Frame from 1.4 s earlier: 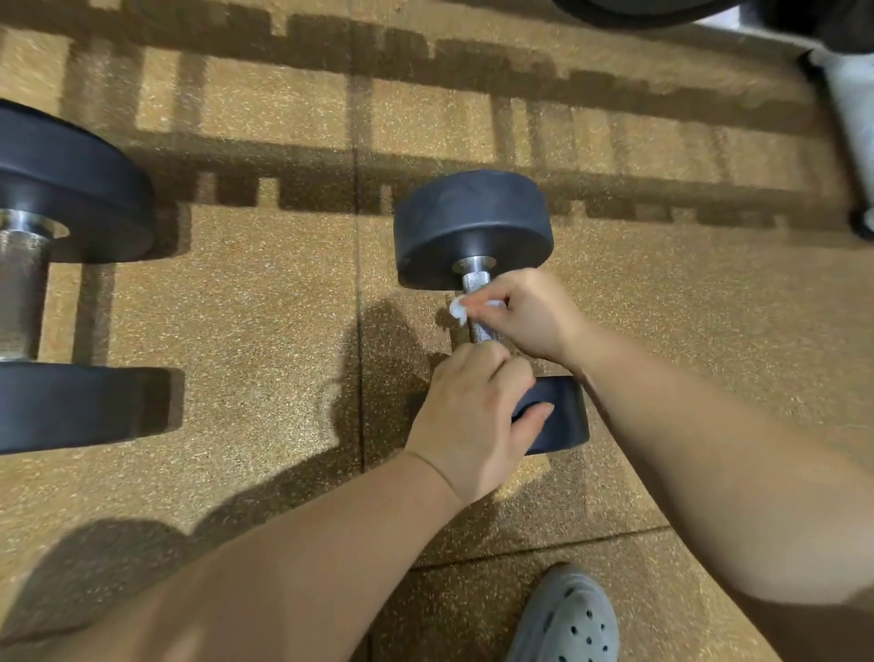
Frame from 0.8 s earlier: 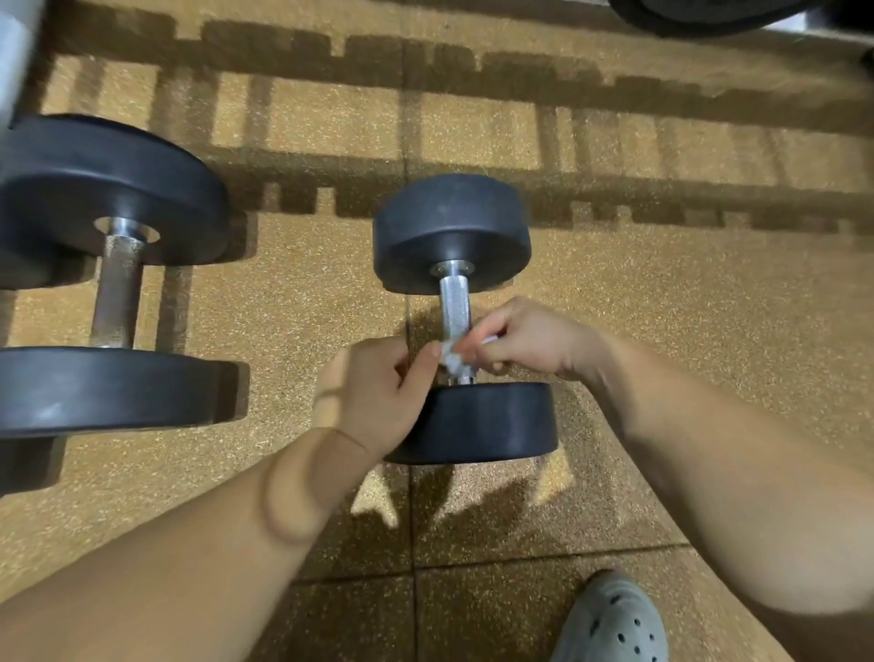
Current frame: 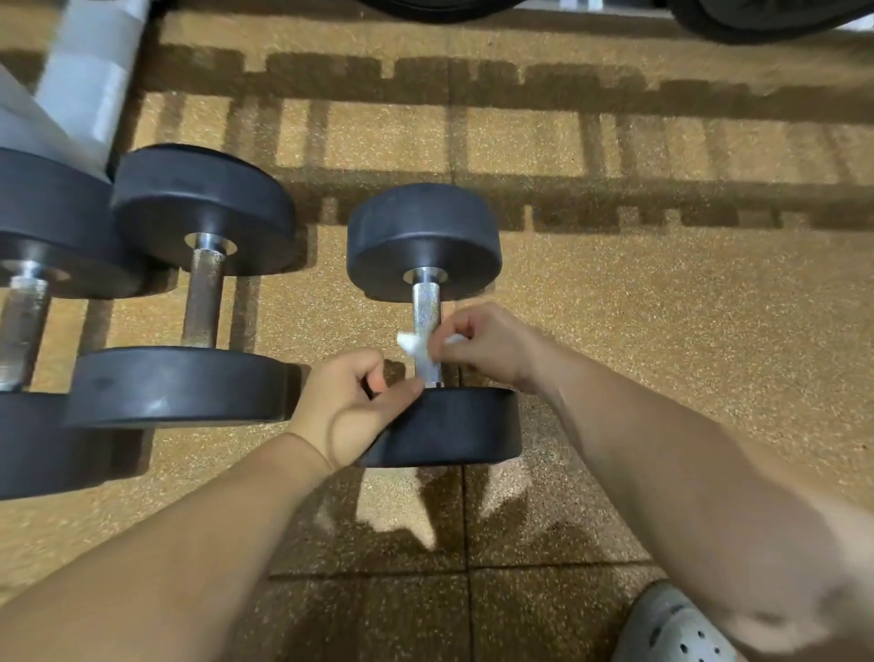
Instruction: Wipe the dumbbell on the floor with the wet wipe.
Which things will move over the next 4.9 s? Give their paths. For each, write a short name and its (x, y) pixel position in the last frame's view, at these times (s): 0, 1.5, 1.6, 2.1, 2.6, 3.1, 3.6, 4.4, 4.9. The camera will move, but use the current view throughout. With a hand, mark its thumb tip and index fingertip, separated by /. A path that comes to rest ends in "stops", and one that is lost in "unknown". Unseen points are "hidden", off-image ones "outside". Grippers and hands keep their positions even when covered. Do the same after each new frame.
white wet wipe: (414, 344) (174, 257) (145, 280) (143, 262) (193, 302) (211, 282) (197, 286) (189, 279) (186, 271)
small black dumbbell with shiny chrome handle: (427, 332) (353, 336) stops
left hand: (415, 378)/(367, 398) (158, 264)/(178, 274) (142, 281)/(144, 292) (122, 263)/(132, 272) (111, 279)/(111, 291) (116, 319)/(96, 355) (116, 324)/(101, 348) stops
right hand: (433, 353)/(433, 354) (177, 278)/(175, 257) (164, 284)/(148, 274) (169, 261)/(166, 243) (210, 301)/(205, 291) (206, 276)/(208, 270) (190, 276)/(186, 266) (185, 265)/(180, 263) (182, 259)/(179, 256)

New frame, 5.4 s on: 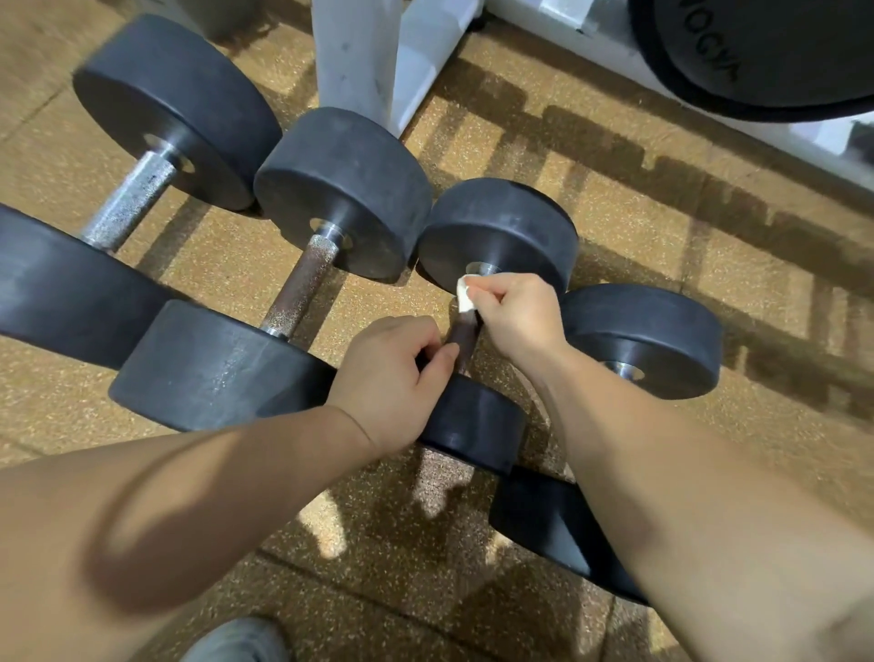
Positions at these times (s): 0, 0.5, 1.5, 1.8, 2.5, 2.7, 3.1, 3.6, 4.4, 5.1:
white wet wipe: (466, 293) (451, 322) (474, 326) (497, 317) (509, 369) (528, 327) (538, 330) (533, 334) (533, 337) (520, 377)
small black dumbbell with rusty handle: (464, 332) (465, 327) (482, 334) (505, 340) (533, 352) (533, 354) (545, 357) (541, 359) (543, 359) (534, 353)
left hand: (446, 345)/(426, 366) (453, 345)/(427, 368) (487, 373)/(461, 380) (544, 399)/(520, 402) (527, 425)/(481, 398) (538, 428)/(486, 400) (572, 444)/(515, 390) (562, 438)/(516, 368) (580, 447)/(524, 348) (543, 424)/(505, 363)
right hand: (471, 289)/(460, 289) (461, 319)/(450, 325) (484, 330)/(473, 319) (513, 303)/(502, 295) (515, 355)/(508, 357) (537, 319)/(527, 320) (556, 318)/(546, 313) (546, 328)/(534, 324) (545, 323)/(537, 320) (528, 378)/(524, 378)

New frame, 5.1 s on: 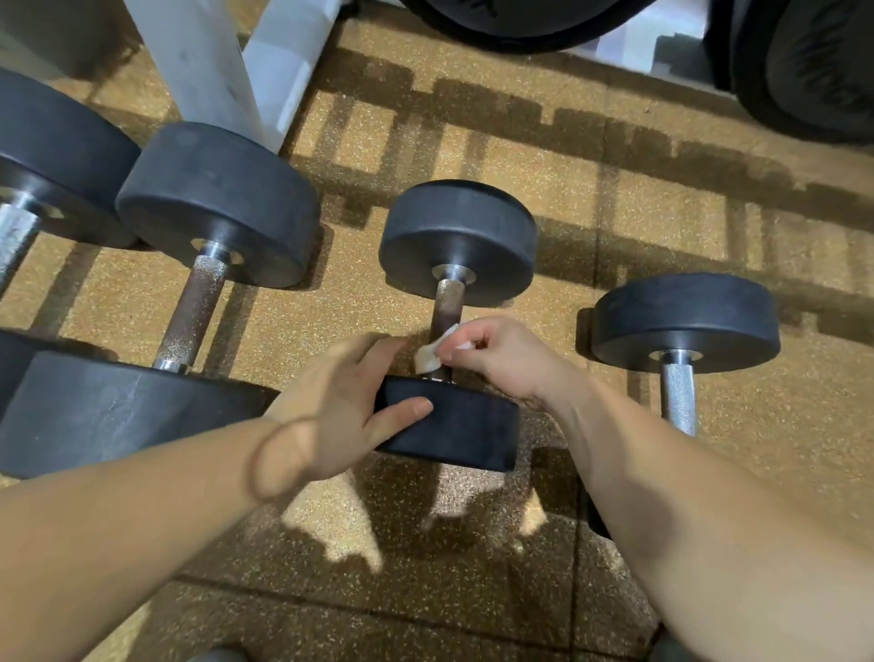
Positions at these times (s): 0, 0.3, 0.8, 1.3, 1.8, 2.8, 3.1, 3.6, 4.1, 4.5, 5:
white wet wipe: (432, 355) (423, 306) (399, 302) (387, 299) (383, 300) (371, 321) (374, 300) (400, 311) (442, 345) (446, 347) (433, 353)
small black dumbbell with rusty handle: (445, 328) (428, 326) (380, 318) (370, 319) (370, 321) (371, 317) (373, 319) (406, 324) (453, 331) (465, 334) (451, 327)
left hand: (434, 396)/(408, 344) (469, 409)/(431, 344) (359, 380)/(331, 315) (395, 380)/(349, 319) (391, 378)/(349, 325) (392, 378)/(348, 324) (392, 375)/(349, 319) (367, 348)/(341, 315) (440, 442)/(421, 355) (473, 455)/(432, 358) (436, 450)/(412, 360)
right hand: (439, 354)/(436, 355) (435, 305)/(424, 316) (402, 305)/(406, 291) (395, 284)/(387, 283) (392, 295)/(383, 297) (379, 319)/(375, 323) (377, 284)/(375, 284) (403, 305)/(395, 292) (432, 328)/(428, 336) (442, 343)/(443, 351) (439, 347)/(433, 355)

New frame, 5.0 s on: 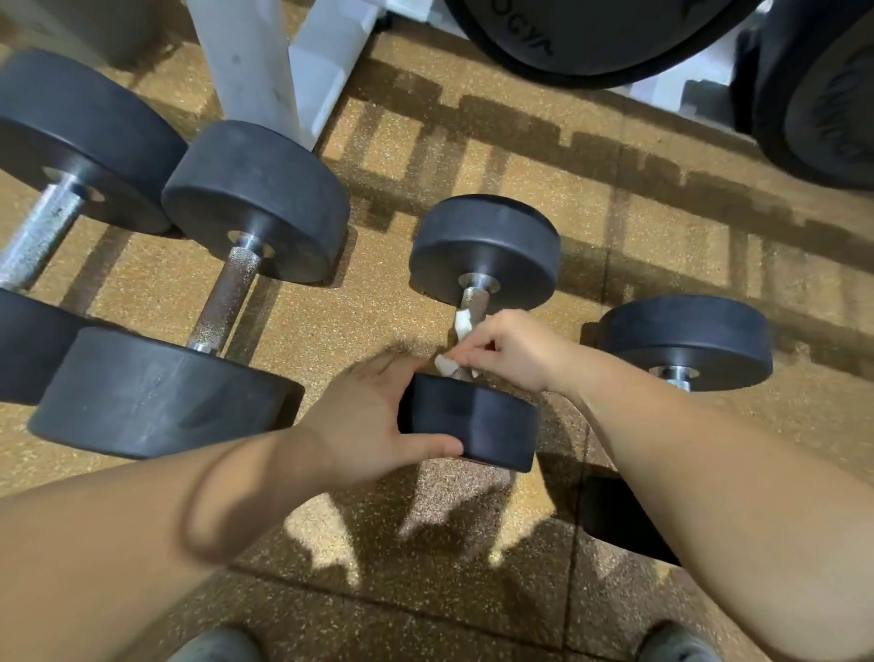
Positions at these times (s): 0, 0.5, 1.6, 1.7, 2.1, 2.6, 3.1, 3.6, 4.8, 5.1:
white wet wipe: (452, 355) (402, 322) (220, 266) (209, 269) (202, 285) (252, 279) (255, 313) (214, 296) (215, 262) (204, 315)
small black dumbbell with rusty handle: (468, 332) (446, 328) (485, 336) stops
left hand: (460, 443)/(434, 360) (414, 396)/(385, 352) (181, 327)/(140, 307) (182, 328)/(141, 308) (183, 329)/(141, 306) (196, 324)/(108, 306) (176, 338)/(124, 333) (133, 286)/(138, 301) (124, 321)/(150, 313) (122, 320)/(150, 315)
right hand: (459, 349)/(452, 356) (410, 313)/(417, 327) (214, 256)/(219, 259) (207, 273)/(216, 288) (212, 275)/(205, 287) (262, 270)/(255, 273) (253, 298)/(271, 315) (216, 280)/(221, 292) (197, 266)/(205, 255) (207, 309)/(202, 300)

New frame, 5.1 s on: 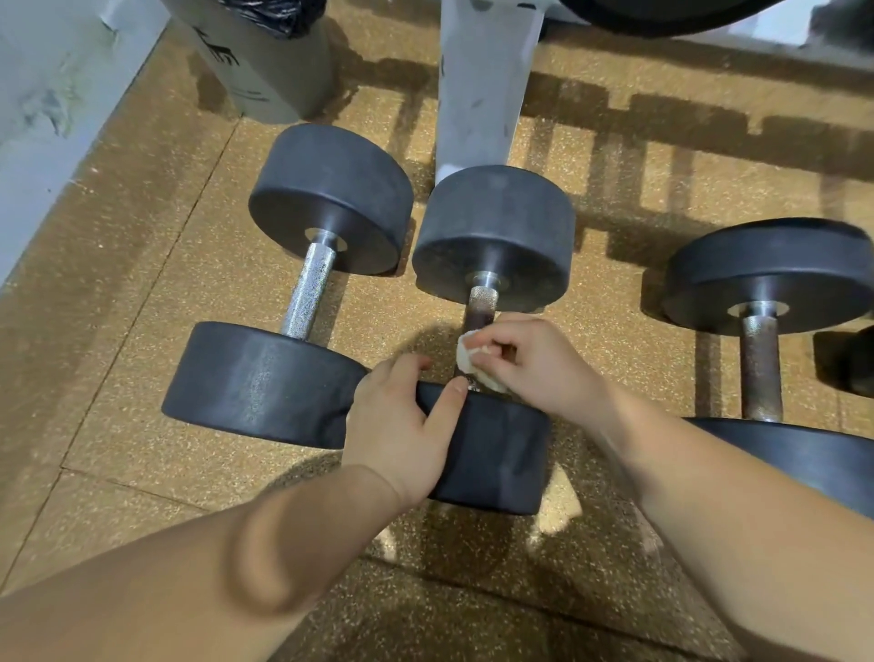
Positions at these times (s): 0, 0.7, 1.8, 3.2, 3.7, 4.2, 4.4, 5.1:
white wet wipe: (471, 358) (462, 309) (472, 316) (462, 360) (463, 367) (466, 332) (484, 300) (512, 326)
large black dumbbell with rusty handle: (477, 334) (474, 339) (474, 340) (477, 334) (476, 335) (475, 336) (480, 339) (526, 349)
left hand: (457, 378)/(433, 362) (456, 379)/(436, 367) (457, 378)/(435, 369) (458, 377)/(436, 368) (458, 378)/(437, 368) (462, 376)/(437, 367) (475, 377)/(440, 365) (557, 436)/(483, 357)
right hand: (475, 352)/(467, 343) (477, 321)/(459, 306) (476, 318)/(468, 313) (464, 367)/(455, 359) (465, 363)/(455, 358) (475, 329)/(462, 324) (493, 308)/(482, 288) (521, 326)/(509, 332)

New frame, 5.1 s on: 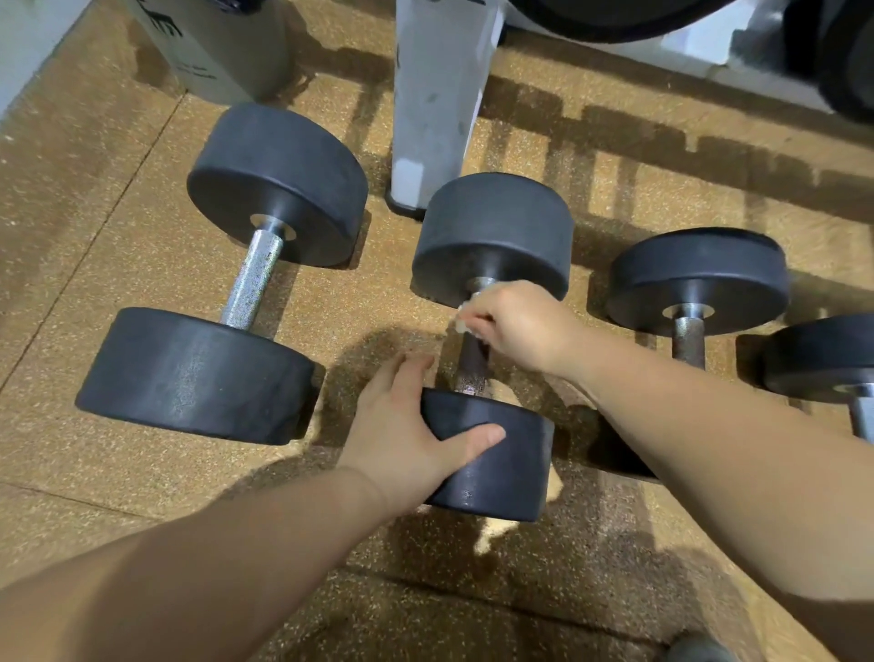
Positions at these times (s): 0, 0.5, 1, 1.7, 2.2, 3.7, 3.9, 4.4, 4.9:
white wet wipe: (463, 321) (479, 301) (488, 320) (498, 308) (464, 329) (431, 317) (449, 302) (432, 293) (434, 299)
large black dumbbell with rusty handle: (475, 344) (485, 346) (502, 351) (506, 352) (478, 346) (443, 333) (438, 329) (426, 330) (425, 327)
left hand: (499, 427)/(432, 351) (515, 426)/(443, 349) (564, 439)/(480, 360) (569, 443)/(485, 360) (495, 442)/(431, 340) (488, 392)/(413, 357) (471, 397)/(388, 335) (427, 392)/(370, 336) (433, 392)/(374, 339)
right hand: (471, 321)/(460, 327) (490, 300)/(475, 306) (498, 330)/(481, 337) (507, 316)/(491, 316) (469, 336)/(451, 320) (433, 315)/(437, 322) (454, 303)/(452, 305) (431, 292)/(438, 294) (432, 297)/(442, 302)

